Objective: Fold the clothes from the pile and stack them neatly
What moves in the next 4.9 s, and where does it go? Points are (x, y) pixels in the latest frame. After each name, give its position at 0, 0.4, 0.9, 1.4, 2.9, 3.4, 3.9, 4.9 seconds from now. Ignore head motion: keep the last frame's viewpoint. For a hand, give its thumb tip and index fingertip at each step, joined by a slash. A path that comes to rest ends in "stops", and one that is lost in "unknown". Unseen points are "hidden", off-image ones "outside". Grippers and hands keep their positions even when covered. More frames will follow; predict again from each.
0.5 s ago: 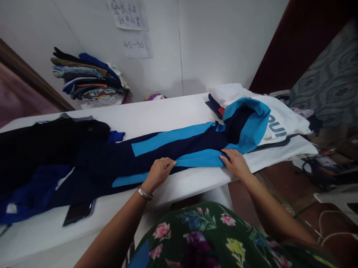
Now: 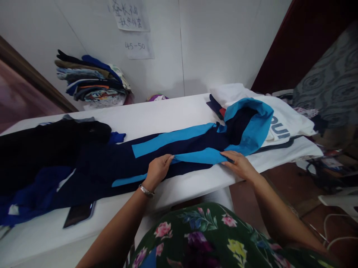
navy and turquoise hoodie: (167, 152) (166, 152) (166, 150) (164, 150) (163, 152) (158, 152) stops
left hand: (173, 156)/(173, 161) (181, 175)/(180, 160) (174, 166)/(176, 160) (163, 174)/(173, 164) (176, 165)/(178, 154) (177, 165)/(178, 154) (172, 164)/(174, 154) (147, 155)/(145, 150)
right hand: (223, 161)/(219, 154) (227, 158)/(221, 154) (212, 157)/(207, 153) (213, 162)/(206, 157) (260, 118)/(273, 106) (211, 115)/(207, 107) (167, 163)/(157, 157) (207, 153)/(207, 138)

